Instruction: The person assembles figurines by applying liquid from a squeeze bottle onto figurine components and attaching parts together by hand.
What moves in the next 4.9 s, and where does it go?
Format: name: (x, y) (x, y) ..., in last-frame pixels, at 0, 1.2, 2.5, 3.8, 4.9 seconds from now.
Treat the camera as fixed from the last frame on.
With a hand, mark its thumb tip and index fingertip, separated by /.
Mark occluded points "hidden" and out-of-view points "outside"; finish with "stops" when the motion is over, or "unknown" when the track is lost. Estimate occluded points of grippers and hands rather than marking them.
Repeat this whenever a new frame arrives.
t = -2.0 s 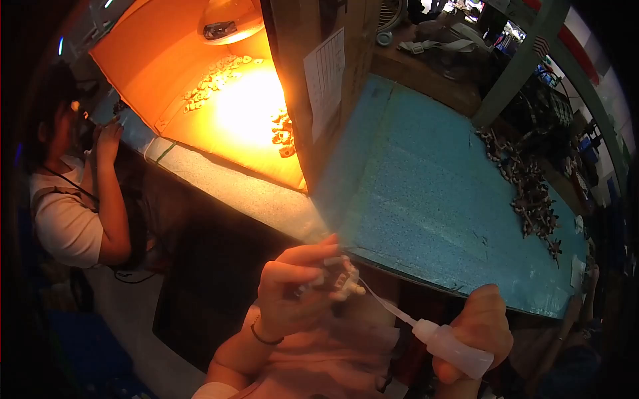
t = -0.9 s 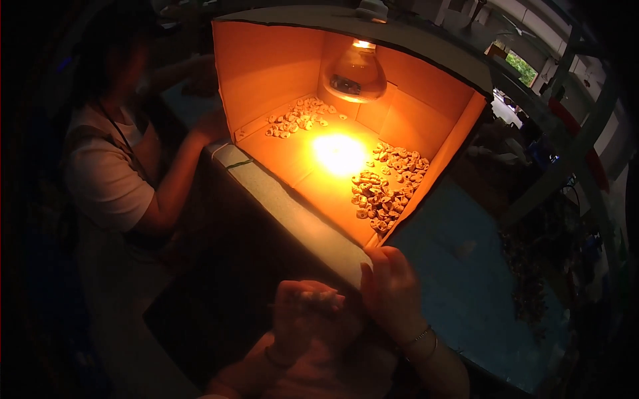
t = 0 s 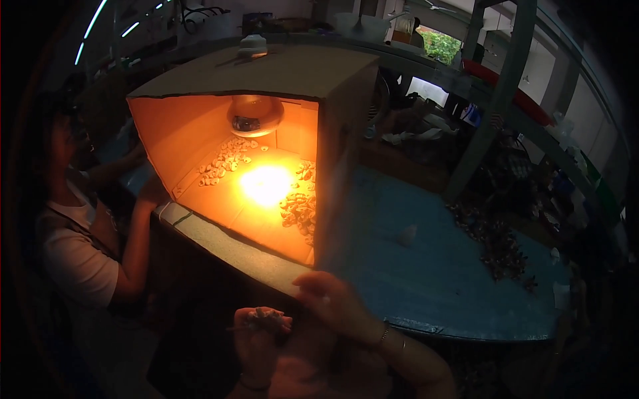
brown and beige figurine: (268, 319) (354, 329) (340, 318) (372, 340) (390, 342)
small beige ring-shaped part: hidden (367, 313) (359, 304) (378, 326) hidden
left hand: (262, 327)/(260, 308) (343, 344)/(350, 322) (353, 323)/(336, 309) (383, 362)/(374, 312) (385, 370)/(374, 327)
right hand: (299, 295)/(299, 280) (376, 321)/(377, 310) (369, 320)/(372, 310) (366, 355)/(378, 315) (385, 364)/(386, 320)

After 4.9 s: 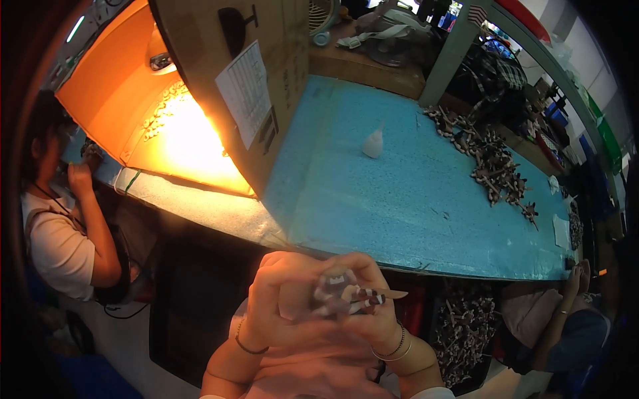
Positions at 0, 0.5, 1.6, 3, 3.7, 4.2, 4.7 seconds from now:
translucent squeeze bottle: (373, 144) (373, 144) (373, 144) (373, 144) (383, 146) (423, 286) (407, 330)
brown and beige figurine: (344, 294) (337, 303) (381, 318) hidden hidden hidden hidden
brown and beige figurine: hidden hidden hidden (432, 234) (281, 245) (284, 260) (291, 267)
left hand: (341, 334)/(314, 276) (328, 327)/(318, 281) (352, 339)/(368, 301) (368, 286)/(377, 266) (288, 259)/(282, 230) (287, 268)/(264, 263) (292, 279)/(270, 286)
right hand: (341, 324)/(340, 262) (351, 311)/(353, 268) (389, 335)/(395, 319) (446, 247)/(447, 243) (370, 159)/(377, 146) (413, 309)/(430, 257) (377, 356)/(401, 319)

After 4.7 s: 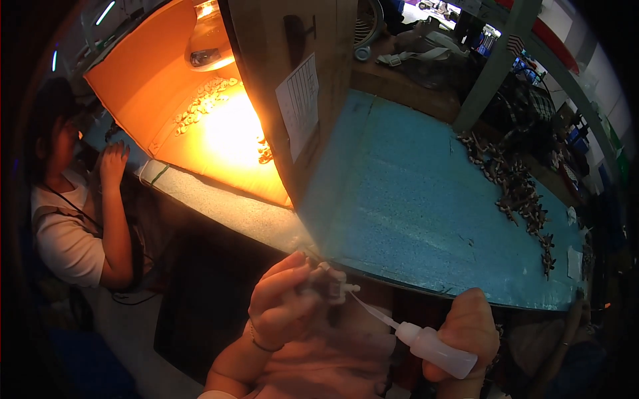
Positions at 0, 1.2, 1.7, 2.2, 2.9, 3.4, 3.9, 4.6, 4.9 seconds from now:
translucent squeeze bottle: (438, 351) (436, 359) (435, 352) (439, 343) (442, 351) (437, 334) (431, 172) (423, 166) (418, 163)
brown and beige figurine: (327, 283) (325, 283) (321, 279) (319, 281) (322, 286) (314, 277) (281, 274) (214, 270) (205, 274)
left hand: (325, 294)/(307, 301) (323, 289)/(302, 293) (326, 298)/(298, 284) (325, 300)/(298, 277) (326, 304)/(300, 283) (319, 292)/(296, 275) (279, 289)/(279, 264) (207, 281)/(212, 257) (198, 284)/(203, 260)
right hand: (407, 373)/(430, 340) (407, 380)/(439, 344) (415, 373)/(438, 340) (417, 374)/(441, 328) (422, 386)/(444, 334) (427, 363)/(446, 315) (422, 171)/(427, 165) (259, 194)/(261, 190) (268, 157)/(272, 157)

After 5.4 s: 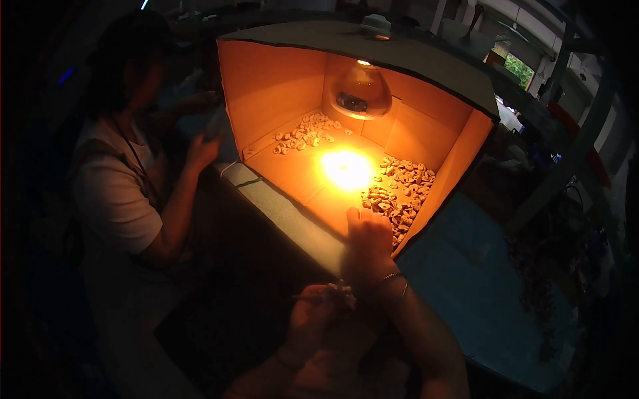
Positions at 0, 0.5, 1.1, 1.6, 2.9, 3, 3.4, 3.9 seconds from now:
brown and beige figurine: (336, 296) (334, 296) (405, 334) (416, 341) (409, 328) (408, 329) (405, 326) (431, 361)
small beige ring-shaped part: hidden hidden (426, 324) (425, 331) (428, 319) (427, 319) (422, 317) (440, 345)
left hand: (327, 301)/(329, 284) (323, 302)/(327, 286) (394, 345)/(399, 322) (406, 351)/(405, 330) (409, 336)/(407, 319) (408, 336)/(406, 319) (403, 337)/(401, 322) (437, 374)/(436, 332)
right hand: (355, 224)/(355, 224) (358, 247)/(359, 243) (426, 329)/(435, 320) (433, 335)/(439, 330) (430, 332)/(438, 324) (429, 333)/(437, 325) (414, 347)/(433, 323) (412, 371)/(442, 346)

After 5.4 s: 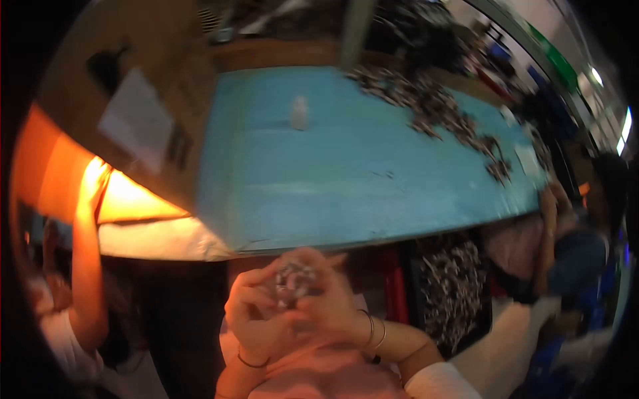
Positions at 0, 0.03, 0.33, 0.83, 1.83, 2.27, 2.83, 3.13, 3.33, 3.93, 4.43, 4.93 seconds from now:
brown and beige figurine: (294, 280) (298, 279) (404, 286) hidden hidden hidden hidden hidden hidden hidden hidden hidden
brown and beige figurine: hidden hidden hidden hidden (410, 292) (409, 279) (400, 282) (403, 288) (408, 289) (414, 307) (415, 305) hidden
left hand: (316, 325)/(276, 295) (317, 322)/(281, 296) (355, 316)/(352, 297) (338, 307)/(336, 293) (411, 310)/(417, 275) (397, 290)/(407, 265) (394, 292)/(398, 273) (399, 301)/(401, 281) (397, 301)/(401, 283) (403, 320)/(411, 299) (410, 321)/(418, 297) (399, 314)/(400, 298)
right hand: (304, 307)/(295, 256) (302, 306)/(299, 259) (403, 295)/(417, 270) (473, 284)/(474, 283) (436, 298)/(433, 282) (423, 307)/(424, 279) (448, 300)/(428, 298) (431, 301)/(439, 297) (424, 301)/(434, 293) (419, 321)/(435, 314) (431, 313)/(448, 298) (465, 291)/(468, 293)

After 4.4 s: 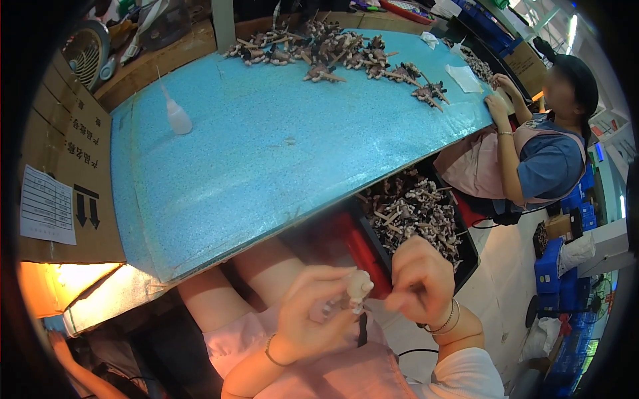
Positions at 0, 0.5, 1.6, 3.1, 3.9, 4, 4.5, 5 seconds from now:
translucent squeeze bottle: (178, 118) (178, 118) (178, 118) (267, 343) (258, 369) (259, 371) (264, 374) (242, 378)
brown and beige figurine: hidden hidden (211, 263) (179, 311) (175, 310) (175, 311) (174, 311) (163, 314)
left hand: (357, 306)/(351, 281) (356, 291)/(353, 272) (241, 261)/(187, 227) (186, 310)/(152, 322) (188, 310)/(153, 327) (188, 310)/(153, 327) (184, 310)/(149, 326) (184, 318)/(143, 319)
right hand: (373, 296)/(387, 276) (431, 236)/(436, 237) (223, 277)/(238, 260) (286, 390)/(291, 288) outside/(271, 333) outside/(274, 333) outside/(283, 331) outside/(267, 332)

